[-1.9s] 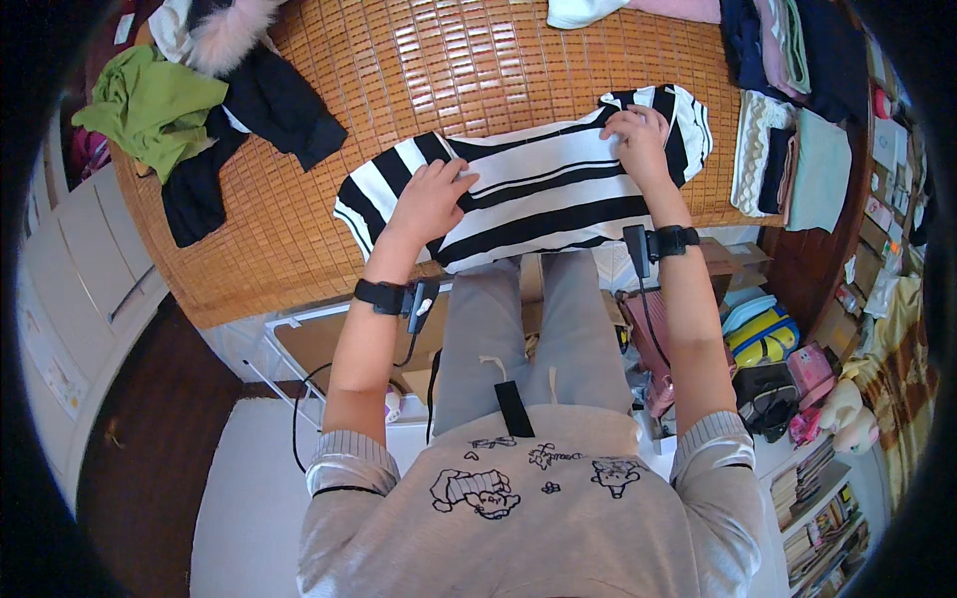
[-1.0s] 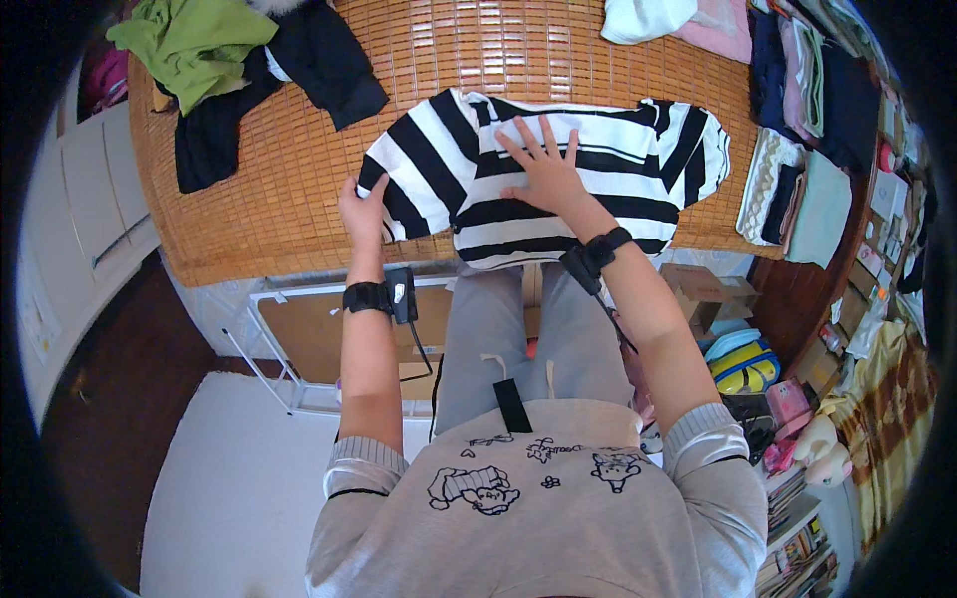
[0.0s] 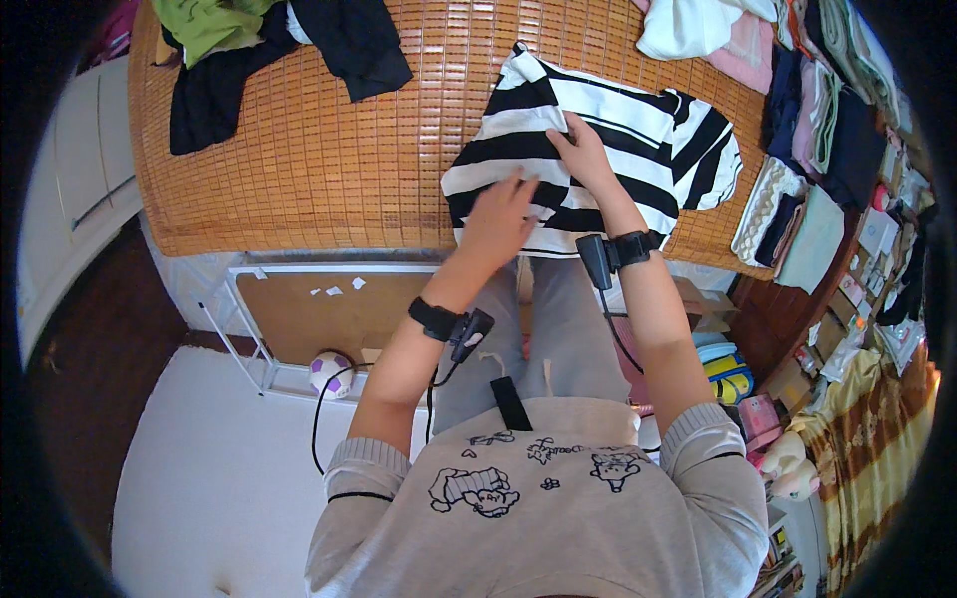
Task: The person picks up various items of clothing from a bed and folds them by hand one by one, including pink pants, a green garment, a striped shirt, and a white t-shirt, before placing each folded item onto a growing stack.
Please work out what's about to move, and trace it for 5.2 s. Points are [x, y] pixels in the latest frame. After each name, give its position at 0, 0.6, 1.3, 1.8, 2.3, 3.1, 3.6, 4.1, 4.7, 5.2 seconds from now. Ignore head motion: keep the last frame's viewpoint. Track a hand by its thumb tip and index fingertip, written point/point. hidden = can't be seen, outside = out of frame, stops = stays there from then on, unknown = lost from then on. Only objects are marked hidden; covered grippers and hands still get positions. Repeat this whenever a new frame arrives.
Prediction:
black-and-white striped shirt: [576, 161] [596, 165] [607, 168] [585, 165] [572, 164] [563, 167] [597, 159] [589, 124] [587, 120] [598, 157]
left hand: [530, 220]/[534, 179] [544, 201]/[546, 160] [619, 232]/[624, 197] [592, 234]/[589, 206] [519, 247]/[512, 246] [454, 243]/[452, 254] [448, 178]/[450, 193] [525, 122]/[520, 86] [534, 153]/[532, 109] [568, 158]/[544, 144]
right hand: [543, 135]/[551, 119] [718, 170]/[740, 168] [715, 179]/[720, 168] [621, 228]/[622, 212] [599, 249]/[603, 226] [642, 251]/[642, 251] [708, 213]/[715, 210] [626, 144]/[651, 113] [616, 146]/[625, 110] [624, 177]/[639, 170]

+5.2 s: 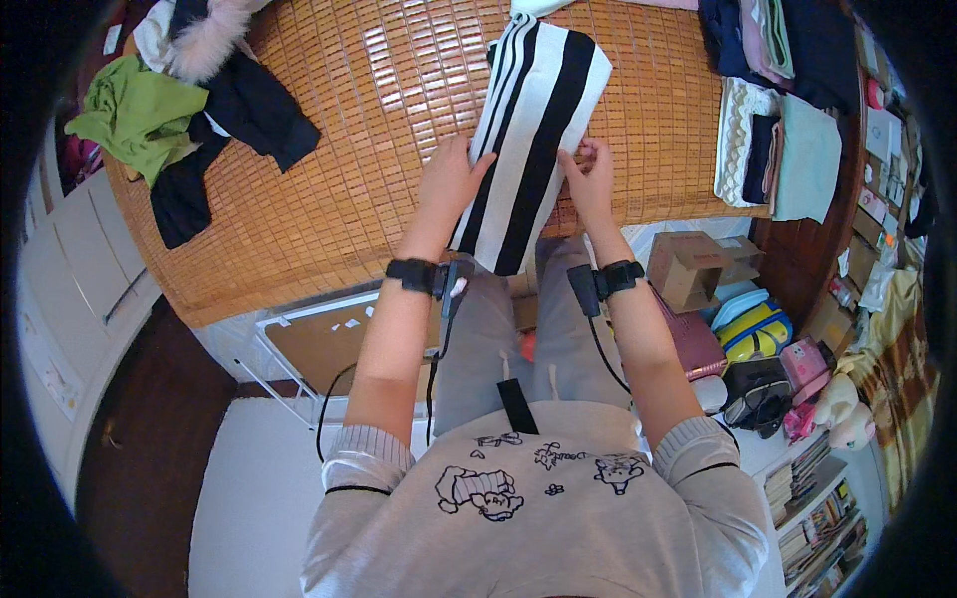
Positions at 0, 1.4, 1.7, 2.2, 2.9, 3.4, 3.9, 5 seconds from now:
black-and-white striped shirt: [526, 142] [553, 155] [554, 149] [554, 133] [602, 202] [827, 197] [830, 183] [821, 179]
left hand: [491, 155]/[465, 148] [510, 186]/[505, 183] [516, 159]/[479, 149] [532, 155]/[498, 144] [562, 203]/[545, 180] [789, 168]/[788, 132] [799, 185]/[813, 157] [741, 170]/[733, 151]
right hand: [563, 153]/[579, 141] [581, 190]/[582, 189] [583, 163]/[587, 151] [581, 140]/[609, 123] [615, 218]/[602, 200] [799, 203]/[789, 177] [808, 185]/[811, 189] [793, 155]/[810, 140]

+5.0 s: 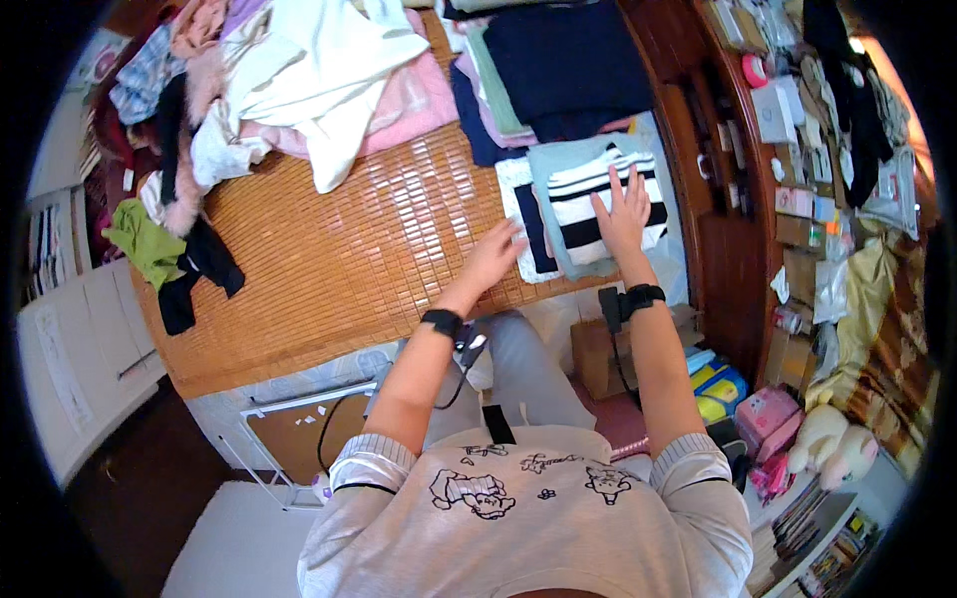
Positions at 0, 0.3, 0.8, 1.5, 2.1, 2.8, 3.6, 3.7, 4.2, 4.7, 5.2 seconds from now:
white t-shirt with OFF print: [224, 151] [224, 151] [224, 151] [224, 151] [214, 157] [195, 277] [235, 362] [230, 364] [245, 468] [280, 455] [271, 427]
left hand: [522, 242]/[520, 226] [340, 350]/[347, 350] [351, 376]/[358, 373] [283, 367]/[293, 367] [296, 382]/[304, 382] [259, 324]/[229, 275] [231, 341]/[222, 322] [226, 347]/[220, 330] [213, 434]/[143, 401] [210, 423]/[192, 389] [156, 475]/[142, 456]
right hand: [595, 196]/[611, 168] [569, 189]/[586, 156] [575, 204]/[591, 166] [318, 206]/[324, 188] [251, 172]/[257, 165] [247, 320]/[243, 313] [157, 390]/[116, 358] [142, 400]/[100, 373] [143, 452]/[120, 417] [210, 473]/[147, 434] [378, 386]/[353, 351]

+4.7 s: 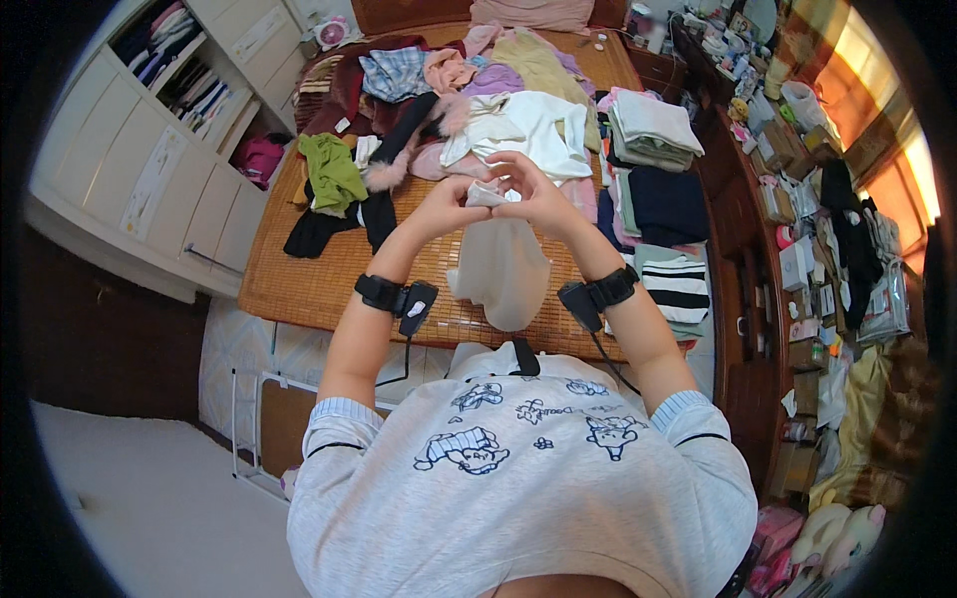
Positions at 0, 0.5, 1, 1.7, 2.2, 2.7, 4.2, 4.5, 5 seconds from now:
white t-shirt with OFF print: [501, 262] [488, 260] [475, 237] [490, 259] [498, 333] [503, 356] [511, 303] [495, 162] [497, 210]
left hand: [487, 212]/[497, 193] [438, 188]/[442, 175] [389, 175]/[386, 145] [353, 230]/[348, 228] [366, 371]/[364, 359] [376, 386]/[384, 387] [375, 270]/[383, 273] [309, 107]/[320, 100] [358, 269]/[363, 248]
right hand: [495, 211]/[486, 168] [535, 306]/[527, 284] [591, 263]/[609, 255] [602, 224]/[609, 227] [602, 351]/[604, 331] [623, 376]/[616, 364] [640, 251]/[633, 252] [673, 102]/[658, 96] [635, 239]/[634, 228]

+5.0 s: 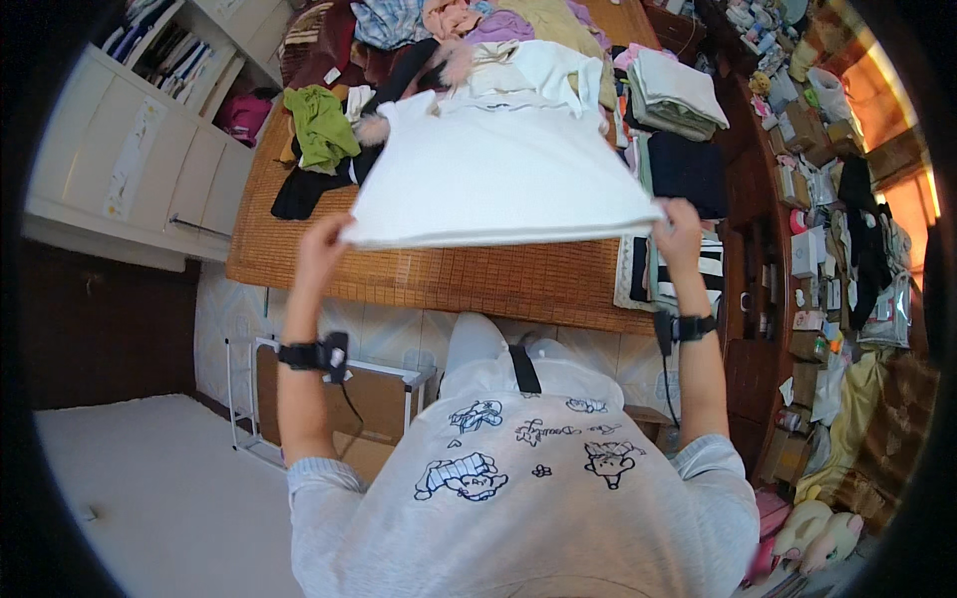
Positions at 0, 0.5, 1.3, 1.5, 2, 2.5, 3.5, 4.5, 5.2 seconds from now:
white t-shirt with OFF print: [501, 169] [498, 273] [499, 270] [497, 266] [500, 263] [492, 257] [497, 264] stops
left hand: [345, 244]/[350, 219] [416, 358]/[417, 352] [432, 368]/[428, 363] [419, 323]/[411, 319] [408, 258]/[399, 254] [391, 271]/[389, 268] [408, 291]/[404, 284] [418, 271]/[397, 249] [415, 297]/[395, 280]
right hand: [658, 217]/[659, 205] [596, 332]/[588, 320] [566, 355]/[566, 344] [531, 326]/[528, 312] [455, 257]/[446, 238] [434, 244]/[425, 225] [413, 244]/[424, 216] [611, 220]/[604, 224] [605, 214]/[594, 213]

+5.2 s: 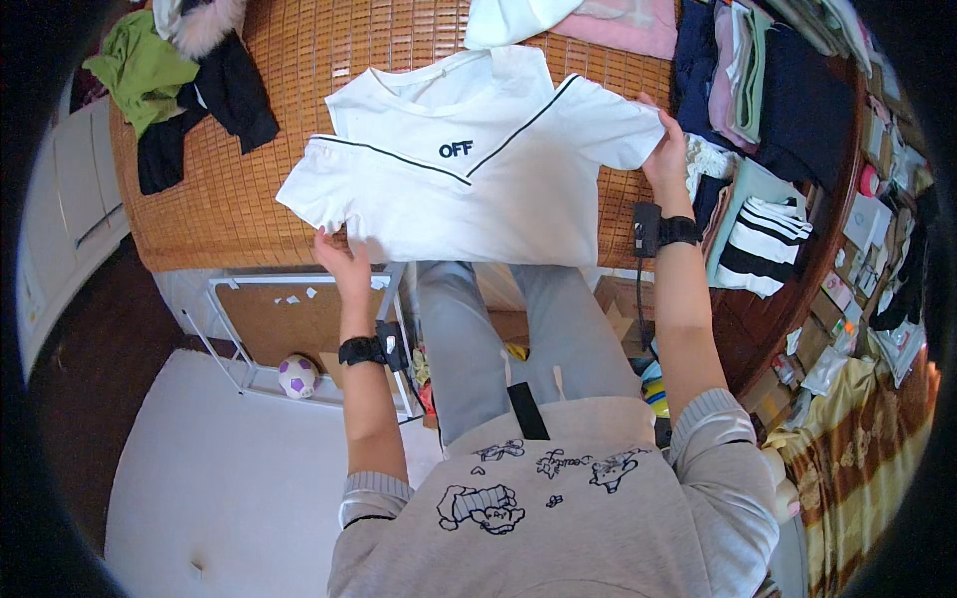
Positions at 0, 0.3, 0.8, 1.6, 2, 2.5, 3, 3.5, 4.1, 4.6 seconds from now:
left hand: [358, 241]/[322, 226] [334, 220]/[322, 223] [331, 224]/[325, 217] [336, 234]/[333, 223] [340, 246]/[344, 211] [383, 251]/[399, 206] [400, 209]/[384, 168] [420, 222]/[381, 165] [421, 221]/[375, 164] unknown
right hand: [660, 111]/[640, 98] [628, 111]/[630, 93] [630, 138]/[660, 126] [376, 204]/[356, 165] [380, 202]/[359, 163] [408, 201]/[414, 179] [424, 202]/[433, 174] [616, 139]/[633, 115] [593, 131]/[600, 121] [488, 192]/[490, 176]

